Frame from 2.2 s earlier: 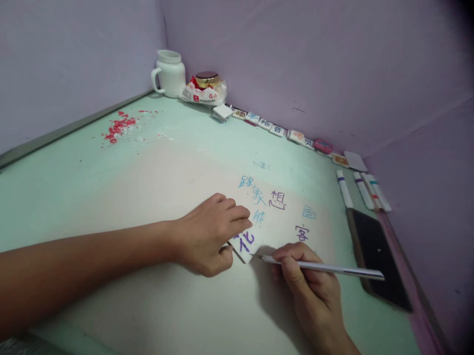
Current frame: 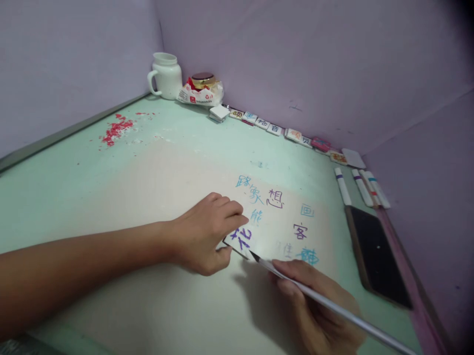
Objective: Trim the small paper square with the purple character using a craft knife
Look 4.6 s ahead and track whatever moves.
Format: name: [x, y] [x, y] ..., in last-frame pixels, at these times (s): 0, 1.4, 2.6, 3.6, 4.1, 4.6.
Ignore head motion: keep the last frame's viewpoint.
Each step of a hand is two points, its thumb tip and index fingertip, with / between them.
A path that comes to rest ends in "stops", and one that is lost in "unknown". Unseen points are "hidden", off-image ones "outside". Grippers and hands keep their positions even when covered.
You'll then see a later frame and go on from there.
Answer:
silver craft knife: [318, 299] [325, 298] [292, 259] [287, 259] [287, 261] [291, 267]
left hand: [226, 245]/[247, 227] [228, 246]/[245, 230] [237, 245]/[249, 223] stops
right hand: [282, 279]/[276, 269] [288, 278]/[276, 283] [287, 258]/[277, 253] [277, 250]/[274, 256] [279, 252]/[277, 262] [275, 255]/[275, 264]

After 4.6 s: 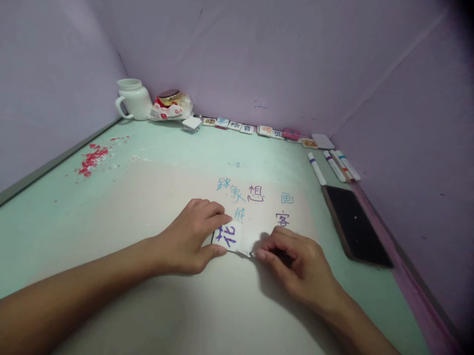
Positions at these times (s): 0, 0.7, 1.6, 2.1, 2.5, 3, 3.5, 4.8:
silver craft knife: [276, 256] [271, 254] [269, 259] [260, 247] [258, 245] [257, 245] [258, 247] [269, 252]
right hand: [260, 248]/[261, 257] [259, 249]/[263, 260] [259, 251]/[261, 261] [260, 244]/[258, 250] [256, 241]/[256, 249] [251, 238]/[254, 244] [250, 239]/[256, 249] [258, 244]/[259, 251]

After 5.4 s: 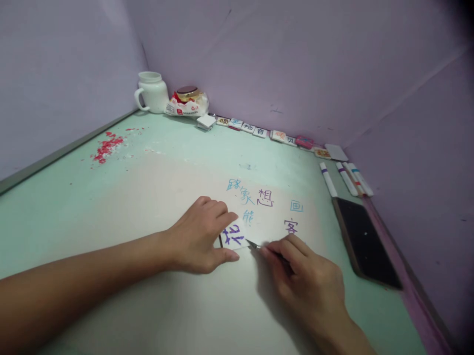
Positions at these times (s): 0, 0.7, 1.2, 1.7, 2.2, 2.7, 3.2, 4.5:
silver craft knife: [278, 256] [275, 258] [274, 258] [272, 256] [272, 258] [277, 263] [269, 254] [265, 253]
right hand: [268, 248]/[266, 253] [264, 253]/[263, 258] [261, 252]/[262, 259] [261, 245]/[265, 257] [264, 246]/[266, 259] [266, 254]/[268, 264] [263, 249]/[262, 254] [255, 245]/[259, 257]

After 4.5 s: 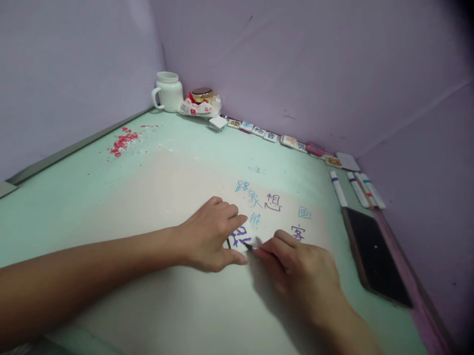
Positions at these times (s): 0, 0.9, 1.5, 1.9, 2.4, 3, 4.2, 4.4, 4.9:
silver craft knife: [272, 256] [274, 257] [271, 256] [271, 256] [272, 260] [286, 268] [286, 263] [286, 261] [280, 266]
right hand: [263, 248]/[266, 260] [271, 251]/[269, 259] [269, 248]/[270, 260] [269, 248]/[271, 265] [265, 254]/[265, 264] [277, 260]/[274, 268] [272, 252]/[271, 259] [278, 252]/[273, 259] [268, 257]/[266, 263]

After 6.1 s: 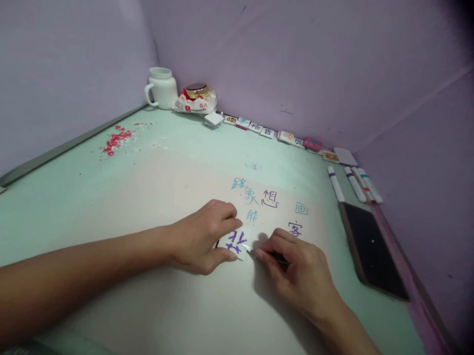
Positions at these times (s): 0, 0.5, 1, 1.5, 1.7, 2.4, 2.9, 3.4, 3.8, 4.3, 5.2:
small paper square with purple character: [235, 242] [235, 244] [235, 243] [236, 244] [235, 245] [235, 246] [236, 245] [244, 241] [254, 240] [241, 234] [239, 234]
silver craft knife: [275, 256] [276, 260] [274, 262] [277, 262] [276, 261] [278, 255] [276, 252] [300, 247] [306, 246] [305, 244] [269, 255]
left hand: [237, 256]/[241, 236] [238, 257]/[241, 237] [238, 257]/[240, 237] [237, 257]/[239, 238] [237, 257]/[240, 239] [236, 258]/[240, 240] [237, 256]/[242, 238] [235, 247]/[248, 240] [239, 244]/[246, 250] [232, 238]/[258, 215] [234, 249]/[245, 221]
right hand: [261, 249]/[263, 261] [262, 251]/[265, 263] [263, 253]/[268, 268] [264, 253]/[266, 267] [263, 252]/[266, 266] [262, 248]/[263, 258] [261, 248]/[262, 259] [285, 239]/[285, 248] [292, 234]/[292, 244] [292, 232]/[290, 242] [262, 252]/[259, 255]

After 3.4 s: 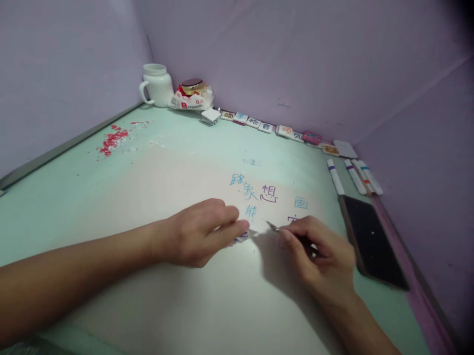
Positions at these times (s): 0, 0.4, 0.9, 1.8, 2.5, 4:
small paper square with purple character: [241, 236] [252, 235] [238, 229] [237, 229] [236, 235] hidden
silver craft knife: [298, 240] [304, 238] [303, 237] [267, 249] [269, 257] [302, 238]
left hand: [233, 242]/[245, 235] [236, 239]/[244, 245] [230, 234]/[255, 210] [233, 245]/[242, 216] [237, 253]/[240, 224] [230, 230]/[256, 217]
right hand: [283, 233]/[283, 242] [290, 228]/[289, 237] [290, 226]/[288, 236] [261, 246]/[258, 250] [257, 244]/[258, 257] [289, 225]/[286, 236]

